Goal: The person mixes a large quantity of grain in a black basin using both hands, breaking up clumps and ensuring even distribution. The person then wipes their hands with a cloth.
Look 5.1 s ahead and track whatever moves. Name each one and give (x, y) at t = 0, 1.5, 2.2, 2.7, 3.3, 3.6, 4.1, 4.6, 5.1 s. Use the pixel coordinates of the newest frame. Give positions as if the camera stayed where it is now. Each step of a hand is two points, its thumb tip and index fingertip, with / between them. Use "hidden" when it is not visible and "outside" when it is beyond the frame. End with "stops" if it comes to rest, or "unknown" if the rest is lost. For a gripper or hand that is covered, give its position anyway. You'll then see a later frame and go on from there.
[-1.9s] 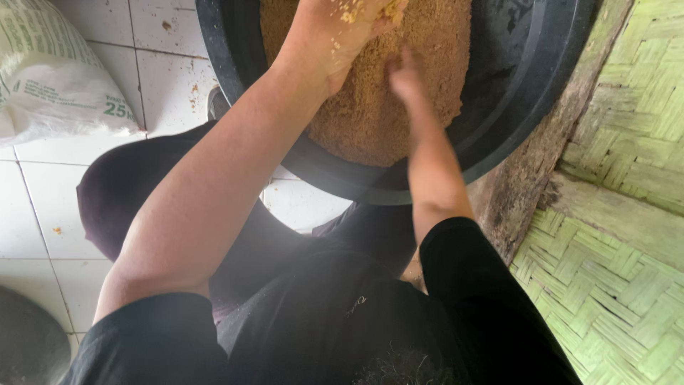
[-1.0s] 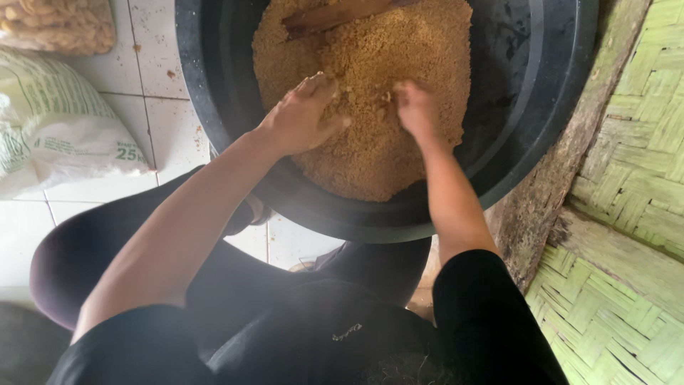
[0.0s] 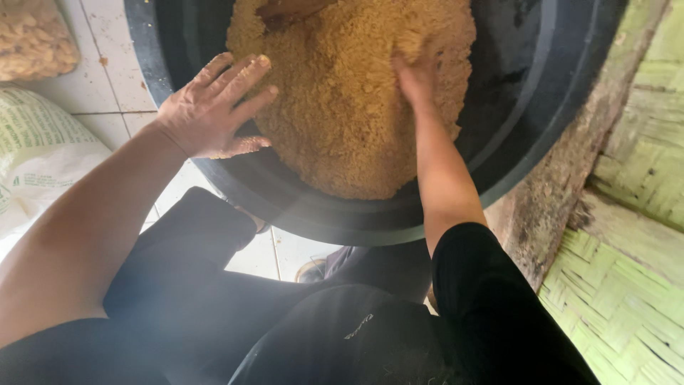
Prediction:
yellow-brown grain: (355, 91) (347, 95) (349, 82) (348, 87) (350, 77) (348, 79) (348, 82) (346, 88) (347, 77)
left hand: (266, 149)/(273, 94) (260, 141)/(265, 97) (258, 141)/(263, 91) (260, 140)/(263, 93) (258, 136)/(259, 90) (259, 138)/(259, 90) (257, 137)/(260, 90) (258, 137)/(258, 94) (259, 134)/(259, 86)
right hand: (393, 55)/(427, 45) (415, 45)/(420, 52) (350, 41)/(337, 53) outside (334, 69)/(326, 71) (361, 63)/(350, 53) (359, 46)/(381, 23) (371, 99)/(367, 74) (366, 30)/(380, 10)

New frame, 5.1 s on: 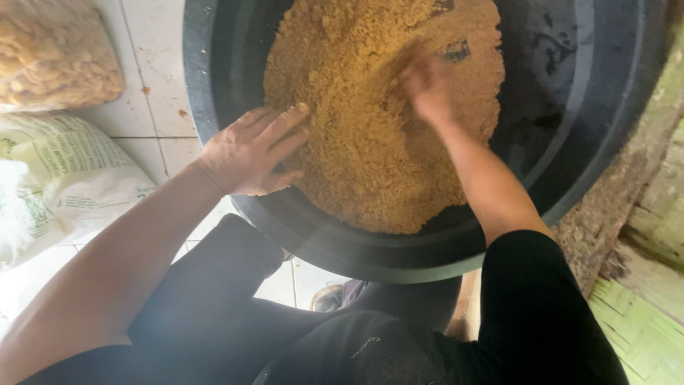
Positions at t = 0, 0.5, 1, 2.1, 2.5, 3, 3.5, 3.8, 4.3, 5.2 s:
yellow-brown grain: (379, 112) (386, 109) (381, 114) (383, 121) (380, 111) (383, 104) (382, 105) (383, 102) (385, 92) (387, 100)
right hand: (403, 71)/(417, 50) (337, 119)/(329, 94) (363, 95)/(379, 63) (437, 122)/(445, 100) (384, 121)/(396, 121) (374, 7)/(372, 3) (400, 141)/(391, 125) (372, 45)/(364, 30) (293, 99)/(281, 68) (272, 106)/(269, 77)

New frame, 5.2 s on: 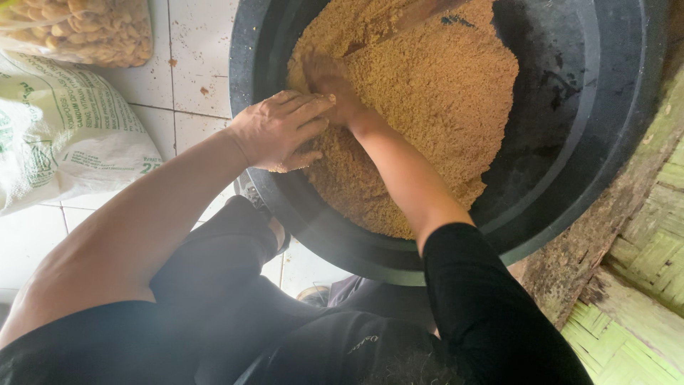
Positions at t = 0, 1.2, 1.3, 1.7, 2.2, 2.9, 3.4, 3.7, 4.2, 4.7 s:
yellow-brown grain: (406, 109) (399, 106) (396, 106) (404, 105) (405, 106) (397, 158) (391, 118) (390, 116) (385, 130) (387, 120)
flat wooden paddle: (419, 15) (419, 15) (419, 15) (419, 15) (419, 15) (419, 15) (419, 15) (419, 15) (471, 136) (551, 144)
left hand: (315, 157)/(320, 122) (319, 151)/(319, 120) (320, 151)/(320, 117) (318, 158)/(320, 125) (318, 153)/(318, 122) (353, 161)/(351, 132) (391, 153)/(382, 143) (392, 142)/(375, 135) (407, 125)/(391, 119) (407, 128)/(392, 123)
right hand: (299, 97)/(300, 70) outside outside (327, 108)/(317, 72) (328, 61)/(347, 37) (393, 191)/(402, 185) (388, 138)/(396, 137) (385, 121)/(389, 128) (530, 115)/(554, 115) (594, 91)/(614, 87)

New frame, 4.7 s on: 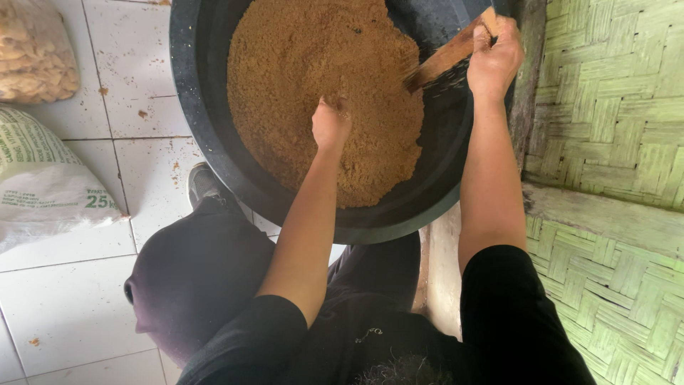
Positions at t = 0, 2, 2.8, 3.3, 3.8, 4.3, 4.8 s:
yellow-brown grain: (326, 94) (334, 89) (337, 99) (339, 104) (333, 97) (333, 93) (336, 98)
left hand: (344, 96)/(330, 97) (326, 87)/(300, 84) (360, 88)/(344, 86) (350, 94)/(348, 94) (296, 95)/(296, 92) (306, 93)/(297, 87) (355, 78)/(350, 71)

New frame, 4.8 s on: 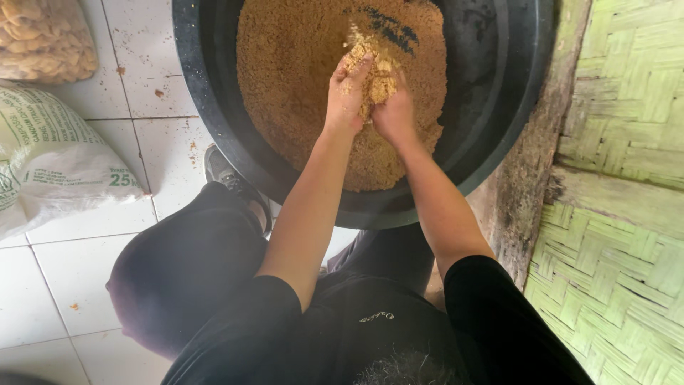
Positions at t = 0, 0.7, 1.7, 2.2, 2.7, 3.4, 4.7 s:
yellow-brown grain: (347, 80) (344, 106) (353, 115) (354, 117) (350, 105) (357, 96) (346, 71)
left hand: (367, 58)/(363, 51) (365, 57)/(354, 52) (340, 101)/(335, 79) (348, 69)/(334, 45) (355, 90)/(309, 86) (350, 95)/(347, 76) (257, 85)/(263, 94)
right hand: (373, 92)/(372, 69) (394, 87)/(392, 68) (374, 94)/(362, 94) (404, 81)/(412, 72) (389, 96)/(390, 106) (382, 55)/(377, 52) (255, 52)/(262, 37)

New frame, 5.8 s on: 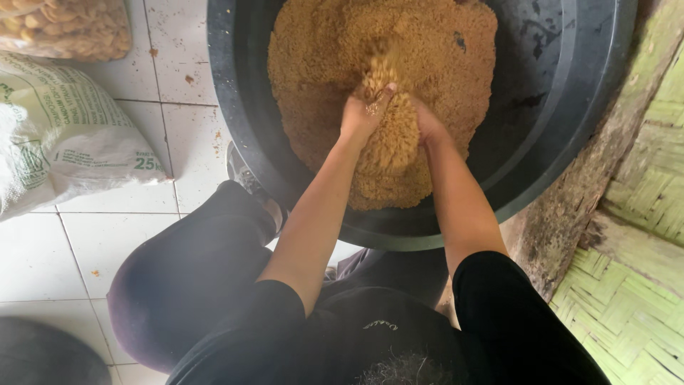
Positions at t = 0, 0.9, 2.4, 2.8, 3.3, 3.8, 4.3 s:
yellow-brown grain: (383, 94) (388, 96) (379, 116) (384, 106) (382, 83) (388, 83) (393, 91)
left hand: (394, 87)/(372, 84) (300, 95)/(296, 91) (381, 113)/(360, 84) (351, 75)/(327, 53) (364, 55)/(342, 52) (365, 29)/(344, 16) (382, 46)/(364, 22)
right hand: (397, 87)/(386, 90) (295, 90)/(288, 71) (419, 112)/(419, 112) (455, 84)/(444, 95) (414, 60)/(389, 69) (418, 36)/(398, 23) (431, 43)/(430, 6)

